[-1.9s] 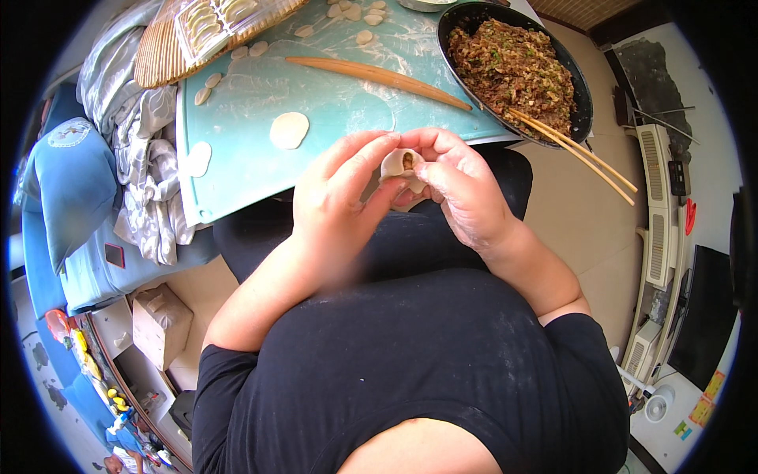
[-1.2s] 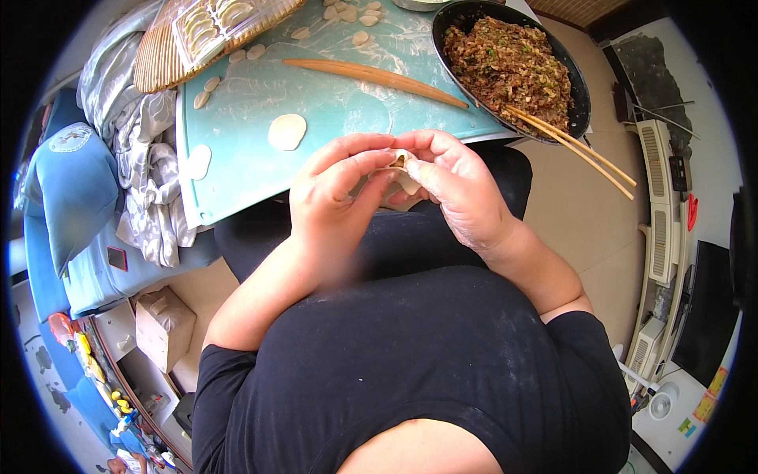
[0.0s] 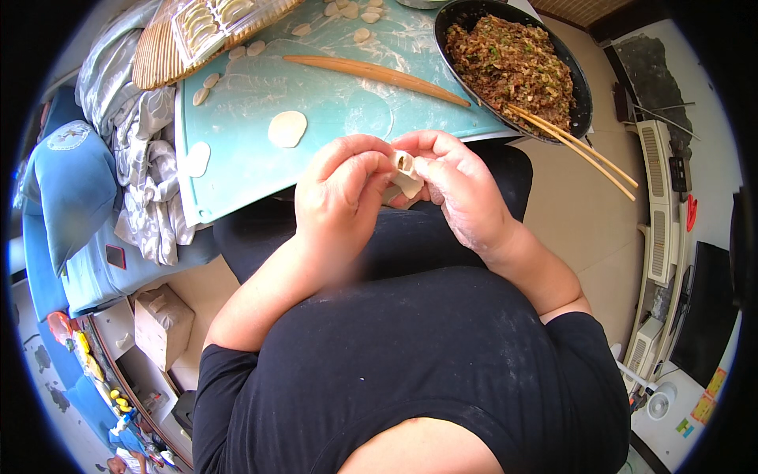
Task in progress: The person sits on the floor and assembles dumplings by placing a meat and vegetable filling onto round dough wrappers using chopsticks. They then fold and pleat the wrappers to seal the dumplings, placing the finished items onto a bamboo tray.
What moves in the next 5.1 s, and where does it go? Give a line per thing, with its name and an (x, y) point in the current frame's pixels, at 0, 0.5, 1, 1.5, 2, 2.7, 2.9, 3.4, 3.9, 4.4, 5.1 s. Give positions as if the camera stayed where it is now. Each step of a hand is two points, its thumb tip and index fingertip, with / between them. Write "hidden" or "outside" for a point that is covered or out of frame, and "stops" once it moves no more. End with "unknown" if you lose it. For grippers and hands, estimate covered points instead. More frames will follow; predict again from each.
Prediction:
folded white dumpling: (404, 173) (409, 181) (408, 178) (402, 175) (404, 179) (383, 160) (371, 150) (372, 150) (364, 149) (363, 157) (369, 167)
left hand: (384, 171)/(387, 164) (391, 177)/(400, 161) (387, 180)/(395, 159) (387, 181)/(396, 167) (388, 184)/(398, 168) (372, 167)/(375, 139) (359, 154)/(368, 135) (368, 162)/(361, 130) (363, 159)/(351, 128) (363, 171)/(351, 130) (367, 176)/(360, 140)
right hand: (413, 156)/(395, 146) (413, 159)/(395, 151) (413, 157)/(394, 152) (408, 163)/(393, 154) (407, 163)/(390, 158) (433, 135)/(420, 157) (416, 153)/(414, 181) (397, 159)/(408, 174) (388, 164)/(400, 179) (386, 179)/(411, 179) (384, 171)/(400, 173)

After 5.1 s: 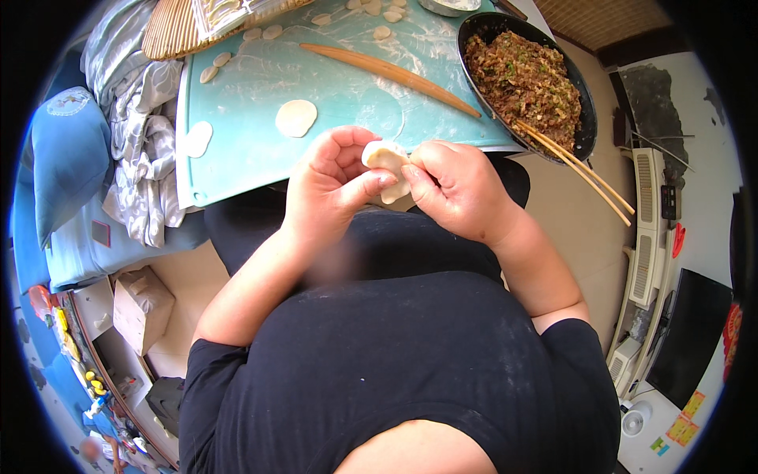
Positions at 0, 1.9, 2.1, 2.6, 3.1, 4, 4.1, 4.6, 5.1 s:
folded white dumpling: (387, 166) (329, 131) (316, 123) (300, 124) (302, 126) outside outside (269, 1) outside
left hand: (385, 175)/(380, 138) (326, 147)/(315, 117) (316, 144)/(304, 112) (299, 145)/(294, 125) (305, 145)/(292, 120) (284, 141)/(280, 125) (287, 140)/(285, 126) (286, 140)/(280, 126) (275, 136)/(268, 116)
right hand: (403, 172)/(417, 175) (337, 153)/(319, 97) (329, 145)/(307, 91) (315, 142)/(285, 89) (317, 144)/(290, 91) outside outside (275, 1)/outside (296, 107)/(295, 101)

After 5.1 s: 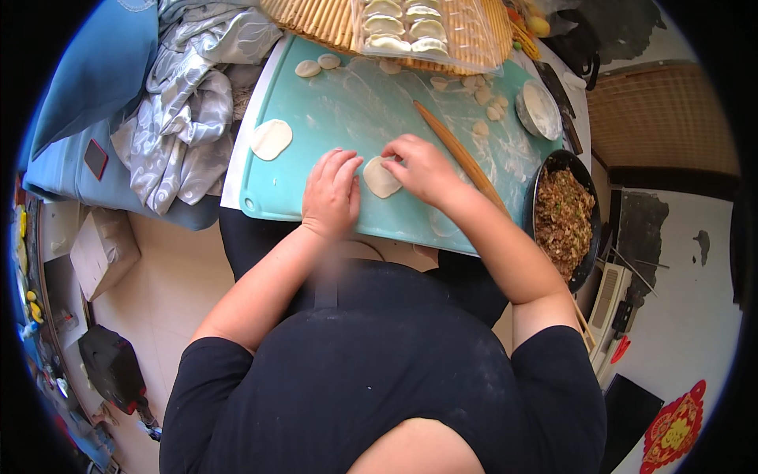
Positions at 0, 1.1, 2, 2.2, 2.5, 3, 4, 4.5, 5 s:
round dough wrapper: (383, 177) (495, 226) (475, 241) (470, 243) (472, 245) (484, 252) (505, 248) (506, 246) (544, 244)
pair of wooden chopsticks: (582, 322) (582, 322) (595, 258) (592, 263) (594, 285) (606, 284) (600, 279) (592, 268) (603, 279)
lump of meat and vegetable filling: hidden hidden hidden hidden hidden (543, 240) (534, 233) (529, 213) (552, 219)
left hand: (354, 179)/(360, 158) (493, 205)/(494, 190) (475, 237)/(476, 226) (472, 237)/(472, 228) (473, 238)/(474, 231) (483, 240)/(484, 236) (504, 234)/(504, 230) (506, 231)/(506, 228) (539, 211)/(547, 225)
right hand: (387, 163)/(387, 155) (561, 322)/(567, 319) (569, 225)/(565, 222) (569, 233)/(564, 232) (573, 261)/(566, 259) (602, 265)/(589, 262) (594, 256)/(581, 253) (588, 249)/(576, 247) (603, 268)/(593, 265)

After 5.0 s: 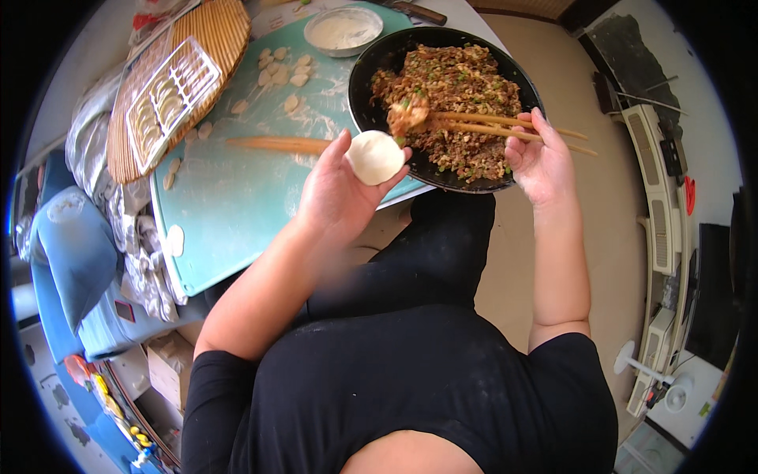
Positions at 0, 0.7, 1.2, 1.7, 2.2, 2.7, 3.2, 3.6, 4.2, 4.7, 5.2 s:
round dough wrapper: (375, 158) (360, 172) (357, 180) (351, 184) (353, 191) (378, 219) (370, 202) (360, 197) (351, 195) stops
pair of wooden chopsticks: (509, 128) (510, 168) (475, 164) (484, 182) (503, 157) (480, 157) (483, 159) (470, 153) (468, 152) (460, 167) (456, 171)
lump of meat and vegetable filling: (409, 115) (352, 172) (355, 178) (345, 186) (352, 190) (372, 217) (364, 202) (359, 196) (351, 193) stops
left hand: (345, 132)/(388, 131) (338, 164)/(369, 146) (309, 153)/(369, 149) (303, 160)/(363, 148) (303, 165)/(366, 159) (336, 177)/(401, 191) (325, 171)/(386, 176) (309, 171)/(373, 165) (302, 173)/(361, 162) (299, 171)/(358, 158) (295, 172)/(358, 158)
right hand: (539, 112)/(522, 119) (581, 153)/(543, 148) (538, 136)/(503, 141) (556, 171)/(518, 164) (579, 133)/(549, 138) (530, 98)/(504, 121) (543, 111)/(511, 128) (531, 116)/(501, 129) (537, 125)/(504, 133) (531, 145)/(500, 152) (523, 148)/(492, 155)

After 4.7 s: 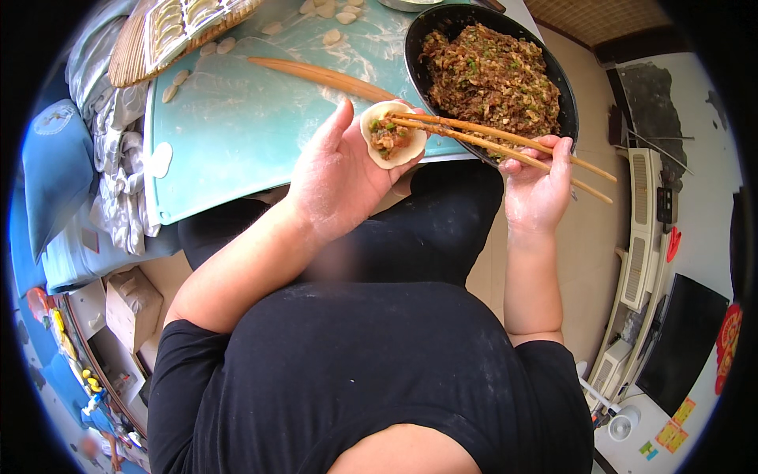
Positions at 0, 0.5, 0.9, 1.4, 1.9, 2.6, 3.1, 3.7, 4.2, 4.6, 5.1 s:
round dough wrapper: (393, 134) (393, 135) (392, 137) (393, 139) (392, 142) (390, 145) (371, 160) (367, 162) (324, 184) (309, 198) (300, 209)
pair of wooden chopsticks: (503, 143) (499, 146) (502, 153) (513, 153) (500, 146) (507, 140) (559, 170) (545, 180) stops
lump of meat and vegetable filling: (388, 135) (388, 138) (391, 137) (391, 137) (392, 144) (389, 146) (370, 159) (366, 161) (323, 182) (306, 197) (303, 198)
left hand: (345, 96)/(410, 103) (340, 96)/(411, 102) (341, 97)/(411, 105) (342, 97)/(415, 107) (346, 102)/(412, 112) (343, 104)/(410, 114) (346, 125)/(386, 136) (336, 124)/(395, 142) (285, 148)/(352, 154) (288, 166)/(327, 163) (292, 203)/(318, 172)
right hand: (575, 145)/(546, 141) (568, 145)/(539, 142) (576, 145)/(544, 144) (581, 139)/(550, 140) (564, 129)/(536, 131) (578, 137)/(550, 135) (564, 148)/(550, 152) (436, 211)/(446, 199) (344, 218)/(328, 210) (334, 227)/(316, 215) (316, 217)/(317, 210)

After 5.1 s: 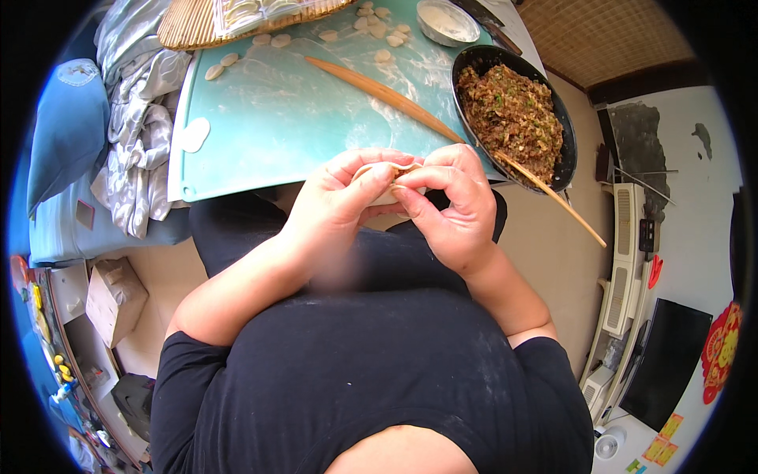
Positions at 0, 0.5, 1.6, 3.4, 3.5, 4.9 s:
round dough wrapper: (388, 182) (393, 195) (377, 191) (365, 169) stops
lump of meat and vegetable filling: (393, 173) (387, 194) (366, 190) (343, 181) stops
left hand: (390, 173)/(404, 156) (408, 216)/(415, 155) (383, 210)/(386, 166) (371, 189)/(370, 149) stops
right hand: (399, 193)/(407, 183) (407, 200)/(417, 170) (407, 191)/(408, 179) (393, 184)/(400, 177) (396, 185)/(402, 176) (383, 183)/(404, 137)

